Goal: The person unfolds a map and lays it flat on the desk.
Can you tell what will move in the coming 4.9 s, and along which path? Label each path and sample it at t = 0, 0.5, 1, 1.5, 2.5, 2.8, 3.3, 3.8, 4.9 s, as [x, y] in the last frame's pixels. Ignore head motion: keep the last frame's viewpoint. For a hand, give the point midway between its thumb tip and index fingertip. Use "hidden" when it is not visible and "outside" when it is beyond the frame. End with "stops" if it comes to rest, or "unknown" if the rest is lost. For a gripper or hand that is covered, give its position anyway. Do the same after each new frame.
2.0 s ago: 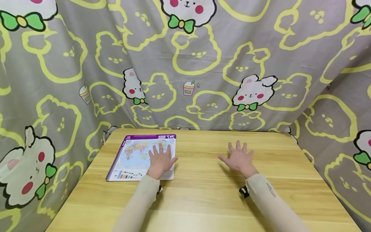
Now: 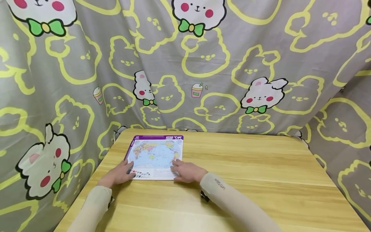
folding world map with purple border: [153, 157] [154, 157] [158, 157] [163, 158] [174, 159] [176, 159] [181, 160] [186, 161] [198, 161]
right hand: [172, 175] [173, 178] [176, 179] [181, 180] [192, 183] [195, 183] [201, 184] [206, 184] [220, 185]

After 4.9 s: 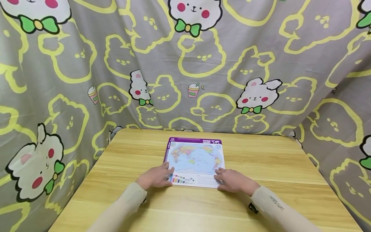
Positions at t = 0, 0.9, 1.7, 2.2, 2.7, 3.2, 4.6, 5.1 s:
folding world map with purple border: [194, 161] [203, 161] stops
left hand: [173, 178] [184, 180] [189, 179] stops
right hand: [216, 185] [227, 184] [231, 185] [232, 183] [232, 182] [234, 178] [237, 170] [237, 167]

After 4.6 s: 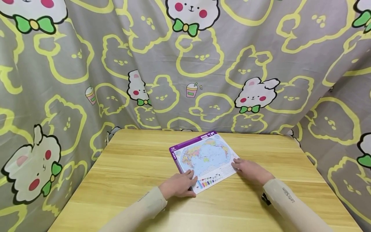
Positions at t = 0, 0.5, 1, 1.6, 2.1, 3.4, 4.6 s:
left hand: [198, 189] [200, 191] [203, 193] [203, 192] [192, 174] [183, 159] [182, 160]
right hand: [236, 169] [236, 166] [236, 165] [236, 164] [230, 168] [199, 192] [196, 193]

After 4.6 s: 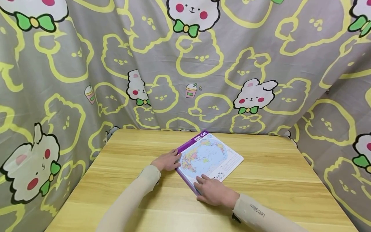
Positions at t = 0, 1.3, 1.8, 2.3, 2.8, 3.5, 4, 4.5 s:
left hand: [181, 160] [180, 166] [180, 168] [180, 170] [180, 173] [180, 176] stops
right hand: [196, 193] [202, 194] [205, 194] [208, 193] [211, 192] [214, 190] [215, 189] [216, 186]

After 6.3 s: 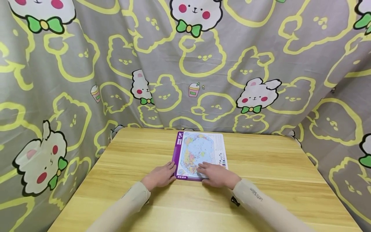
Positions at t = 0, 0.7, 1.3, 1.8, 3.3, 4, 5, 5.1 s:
folding world map with purple border: [200, 155] [200, 155] [200, 155] [200, 155] [204, 152] [207, 150] stops
right hand: [200, 177] [185, 176] [184, 176] [185, 178] [194, 161] [203, 158] [216, 151] [218, 152]

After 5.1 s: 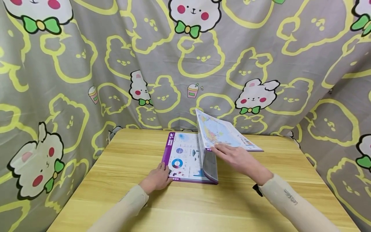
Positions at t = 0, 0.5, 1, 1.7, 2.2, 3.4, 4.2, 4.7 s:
folding world map with purple border: [206, 150] [206, 149] [208, 147] [211, 146] [213, 146] [217, 149] [216, 151] [216, 153]
left hand: [170, 174] [165, 174] [160, 174] [156, 173] [154, 173] [149, 172] [145, 171] [143, 171]
right hand: [217, 153] [224, 154] [230, 153] [239, 152] [244, 154] [254, 160] [256, 166] [257, 170]

